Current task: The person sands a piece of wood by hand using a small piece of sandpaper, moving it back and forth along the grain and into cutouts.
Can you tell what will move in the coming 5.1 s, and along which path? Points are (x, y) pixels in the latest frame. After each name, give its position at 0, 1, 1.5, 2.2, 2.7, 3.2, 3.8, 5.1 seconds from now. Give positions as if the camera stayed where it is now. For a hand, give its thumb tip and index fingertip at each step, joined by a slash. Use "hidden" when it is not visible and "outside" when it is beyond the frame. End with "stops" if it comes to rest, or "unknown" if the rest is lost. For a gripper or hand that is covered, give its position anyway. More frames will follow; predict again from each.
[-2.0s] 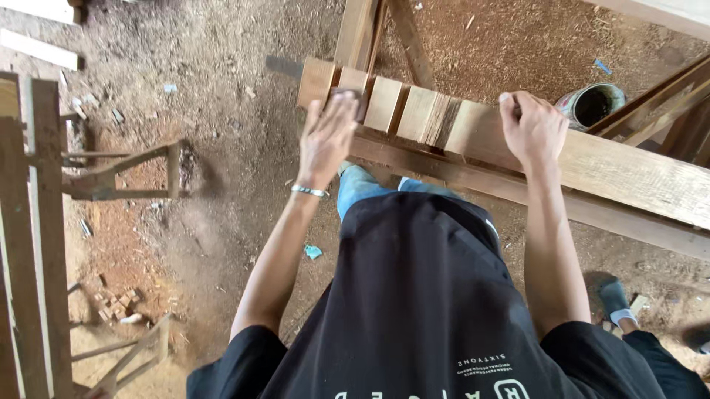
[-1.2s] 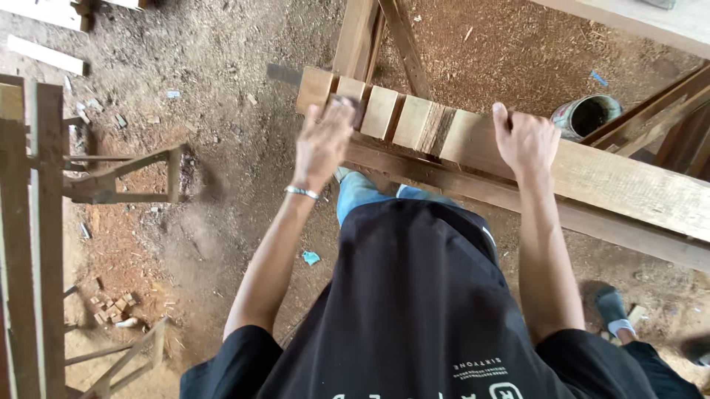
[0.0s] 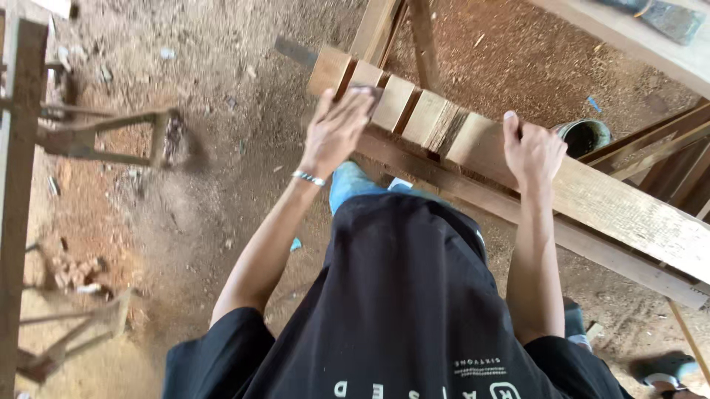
small dark piece of sandpaper: (365, 96) (370, 77) (371, 96) (364, 69) (377, 74) (355, 101) (368, 74) (380, 91)
left hand: (364, 110)/(370, 88) (374, 105)/(376, 80) (373, 117)/(376, 93) (374, 90)/(374, 67) (378, 106)/(378, 77) (359, 121)/(359, 97) (375, 97)/(376, 72) (374, 112)/(382, 91)
right hand: (510, 115)/(520, 149) (510, 116)/(523, 145) (510, 115)/(523, 147) (512, 113)/(523, 147) (518, 109)/(530, 138) (525, 109)/(540, 133) (531, 109)/(542, 131) (516, 115)/(533, 147)

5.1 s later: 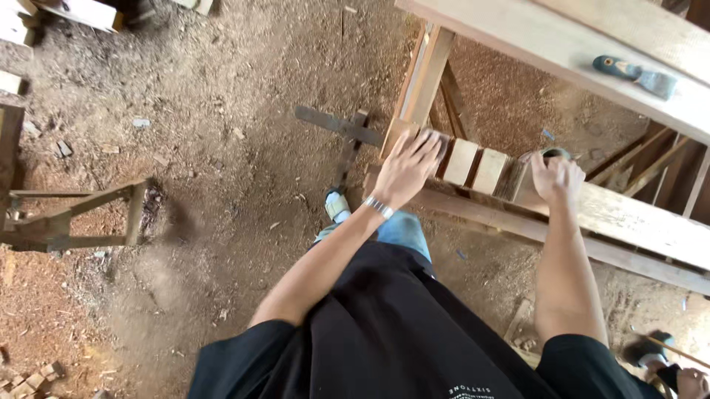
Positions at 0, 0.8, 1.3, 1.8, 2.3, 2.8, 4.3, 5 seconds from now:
small dark piece of sandpaper: (435, 144) (419, 168) (410, 164) (420, 164) (418, 153) (421, 151) (423, 144) (419, 150)
left hand: (429, 163)/(437, 144) (420, 186)/(427, 164) (417, 181)/(419, 162) (422, 182)/(424, 161) (420, 177)/(422, 157) (425, 167)/(427, 149) (416, 163)/(422, 143) (405, 169)/(419, 148)
right hand: (533, 154)/(545, 177) (532, 156)/(542, 180) (524, 148)/(531, 173) (523, 143)/(531, 166) (527, 151)/(533, 174) stops

